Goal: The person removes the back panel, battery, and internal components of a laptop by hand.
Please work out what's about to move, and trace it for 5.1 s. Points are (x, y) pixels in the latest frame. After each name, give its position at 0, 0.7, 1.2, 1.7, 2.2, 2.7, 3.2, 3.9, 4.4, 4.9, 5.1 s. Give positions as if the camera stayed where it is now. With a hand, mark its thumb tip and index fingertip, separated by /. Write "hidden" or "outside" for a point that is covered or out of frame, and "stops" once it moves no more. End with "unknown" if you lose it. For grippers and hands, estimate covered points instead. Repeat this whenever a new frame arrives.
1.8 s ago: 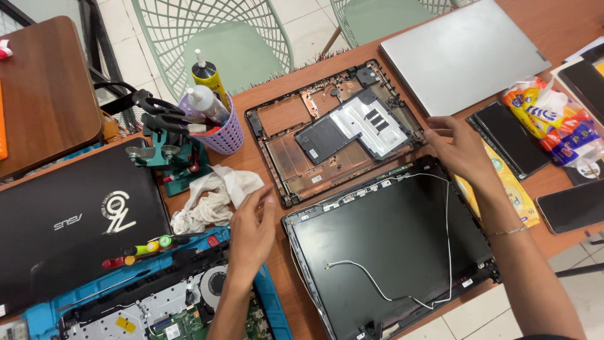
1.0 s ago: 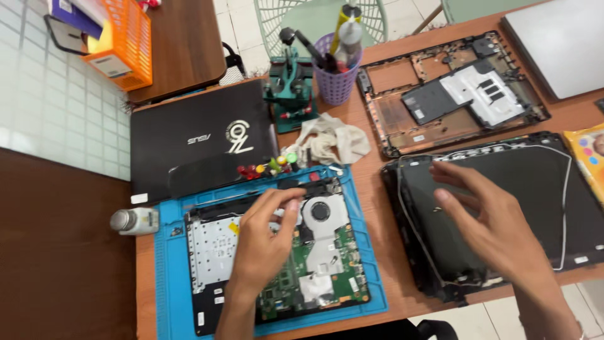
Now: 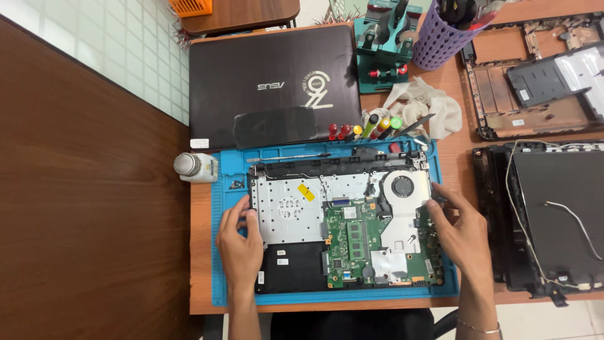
left hand: (251, 212)/(248, 197) (253, 213)/(249, 198) (257, 211)/(254, 199) (258, 211)/(255, 200) (257, 211)/(257, 200) (262, 211)/(259, 200) (263, 210)/(261, 199) (295, 213)/(291, 198) (385, 224)/(382, 206) (388, 218)/(384, 207) (389, 217)/(385, 208)
right hand: (430, 205)/(437, 187) (439, 204)/(439, 186) (438, 206)/(440, 185) (436, 205)/(440, 183) (436, 203)/(439, 181) (436, 203)/(439, 180) (435, 203)/(439, 181) (425, 208)/(430, 185) (397, 224)/(399, 207) (396, 223)/(394, 206) (394, 221)/(394, 205)

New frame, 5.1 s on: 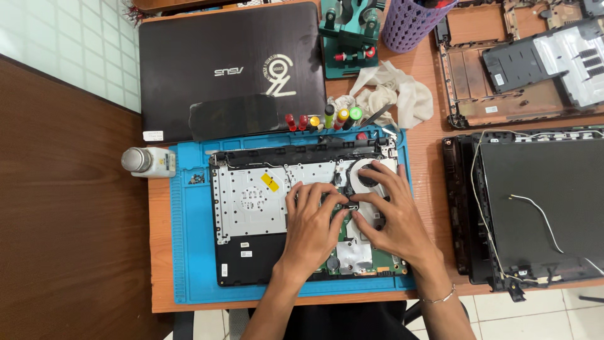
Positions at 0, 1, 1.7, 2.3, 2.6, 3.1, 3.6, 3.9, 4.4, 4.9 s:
left hand: (347, 212)/(344, 203) (279, 192)/(283, 180) (278, 181)/(281, 174) (336, 214)/(333, 203) (339, 214)/(339, 203) (341, 212)/(340, 201) (344, 211)/(341, 202) (345, 210)/(342, 201) (343, 209)/(342, 197) (345, 210)/(342, 204)
right hand: (353, 217)/(353, 200) (350, 200)/(347, 183) (346, 197)/(344, 182) (354, 214)/(352, 199) (354, 210)/(352, 199) (351, 211)/(348, 198) (352, 211)/(352, 201) stops

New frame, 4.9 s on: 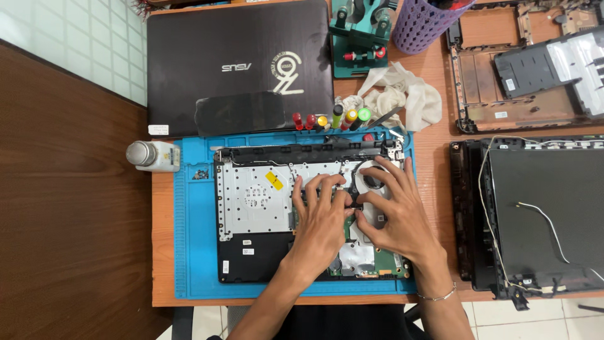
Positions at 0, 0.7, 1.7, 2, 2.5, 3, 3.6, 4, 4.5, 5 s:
left hand: (350, 211)/(347, 205) (349, 211)/(347, 205) (352, 210)/(347, 205) (352, 211)/(346, 205) (322, 210)/(318, 206) (297, 205)/(295, 201) (298, 205)/(295, 200) (300, 205)/(296, 198) (305, 202)/(302, 197) (323, 199)/(322, 187)
right hand: (359, 216)/(361, 206) (358, 214)/(362, 205) (358, 214)/(363, 205) (358, 214)/(364, 204) (357, 216)/(364, 205) (355, 210)/(357, 203) (359, 214)/(358, 204) (360, 212)/(360, 204) (360, 214)/(361, 204) (353, 214)/(354, 190)

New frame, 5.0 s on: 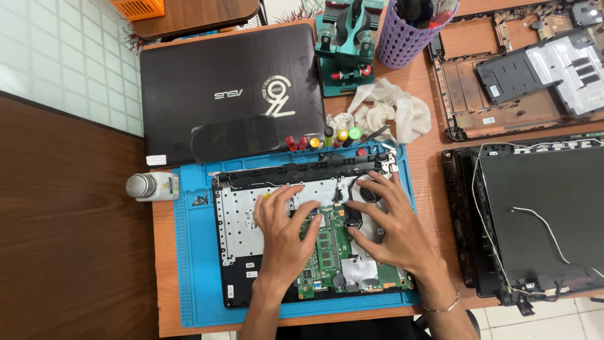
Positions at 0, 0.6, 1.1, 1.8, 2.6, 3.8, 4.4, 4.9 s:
left hand: (320, 219)/(318, 207) (326, 218)/(332, 206) stops

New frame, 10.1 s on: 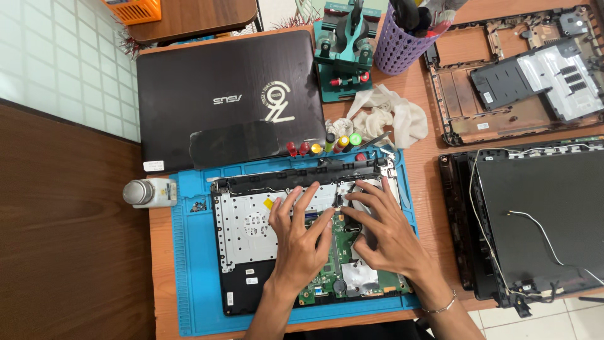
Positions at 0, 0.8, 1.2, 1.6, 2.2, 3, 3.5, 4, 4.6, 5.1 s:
left hand: (330, 225)/(334, 212) (330, 226)/(333, 212) (330, 226)/(334, 214) (329, 227)/(332, 214) (329, 225)/(333, 214) (330, 224)/(332, 214) (326, 212)/(324, 207) stops
right hand: (362, 238)/(343, 210) (364, 239)/(342, 210) (363, 241)/(341, 211) (364, 238)/(343, 211) (364, 240)/(343, 210) (365, 237)/(344, 210) (349, 214)/(350, 206) (345, 212)/(346, 207) stops

